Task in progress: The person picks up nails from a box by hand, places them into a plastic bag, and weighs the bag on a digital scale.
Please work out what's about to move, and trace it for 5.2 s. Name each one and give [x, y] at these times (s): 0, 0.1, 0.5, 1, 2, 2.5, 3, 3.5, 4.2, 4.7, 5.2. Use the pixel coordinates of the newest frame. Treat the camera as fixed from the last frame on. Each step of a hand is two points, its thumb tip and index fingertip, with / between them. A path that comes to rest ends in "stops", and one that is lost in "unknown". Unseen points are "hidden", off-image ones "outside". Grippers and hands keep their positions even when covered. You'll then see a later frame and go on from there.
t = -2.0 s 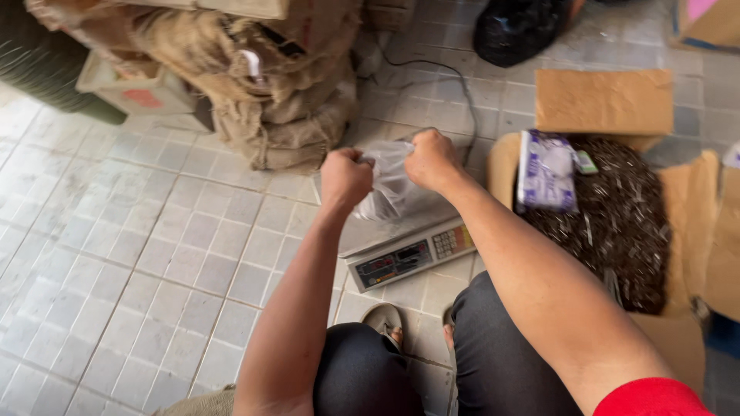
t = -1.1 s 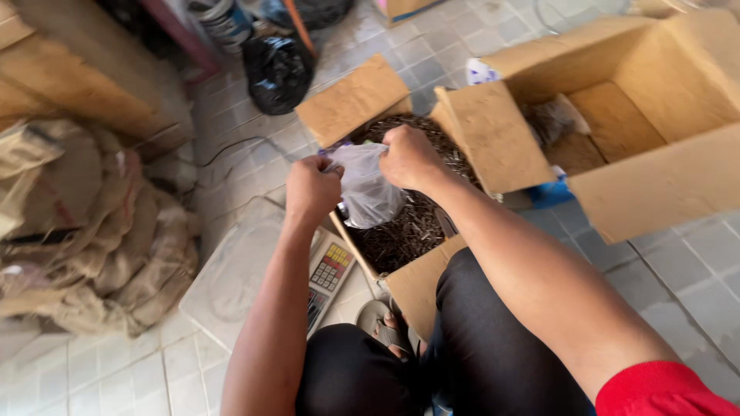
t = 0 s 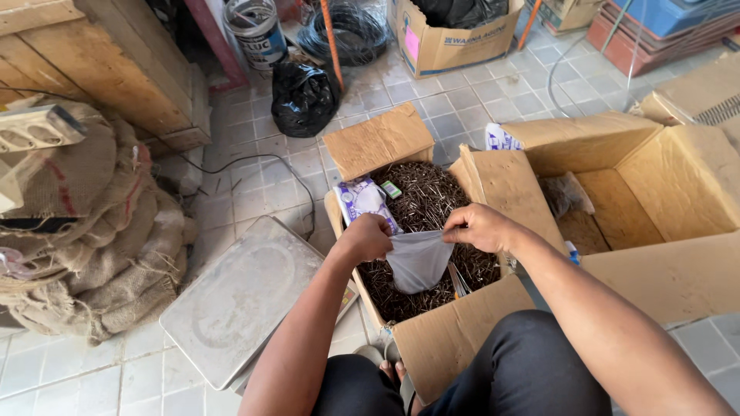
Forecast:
left hand: [387, 248]/[391, 241] [387, 244]/[393, 237] [399, 249]/[402, 243] [401, 250]/[405, 243] [405, 248]/[400, 241] [395, 236]/[399, 233] [401, 247]/[396, 243] [393, 244]/[395, 243] [399, 254]/[398, 248] [403, 264]/[400, 240] [413, 286]/[392, 274]
right hand: [441, 241]/[441, 238] [443, 242]/[442, 239] [419, 243]/[432, 240] [476, 239]/[460, 240] [469, 241]/[468, 240] [471, 237]/[459, 236] [459, 245]/[460, 242] [459, 243]/[456, 236] [454, 253]/[455, 248] [446, 273]/[439, 237] [415, 296]/[417, 253]

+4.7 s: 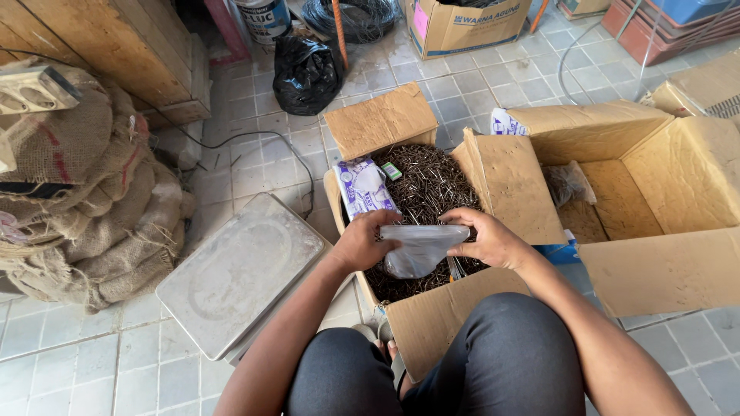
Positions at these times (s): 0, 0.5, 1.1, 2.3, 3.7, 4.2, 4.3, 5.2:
clear plastic bag of nails: [419, 248] [423, 245] [424, 244] [424, 244] [423, 234] [422, 235] [423, 234] [421, 242]
left hand: [401, 243]/[400, 219] [410, 266]/[390, 253] [420, 259]/[409, 245] [413, 250]/[405, 249] [396, 207]/[394, 206] [404, 229]/[402, 201] [406, 228]/[391, 191] [403, 223]/[401, 219]
right hand: [444, 253]/[438, 218] [412, 276]/[416, 234] [409, 256]/[406, 240] [423, 248]/[422, 234] [461, 216]/[460, 217] [459, 227]/[459, 204] [465, 223]/[469, 201] [463, 223]/[463, 222]

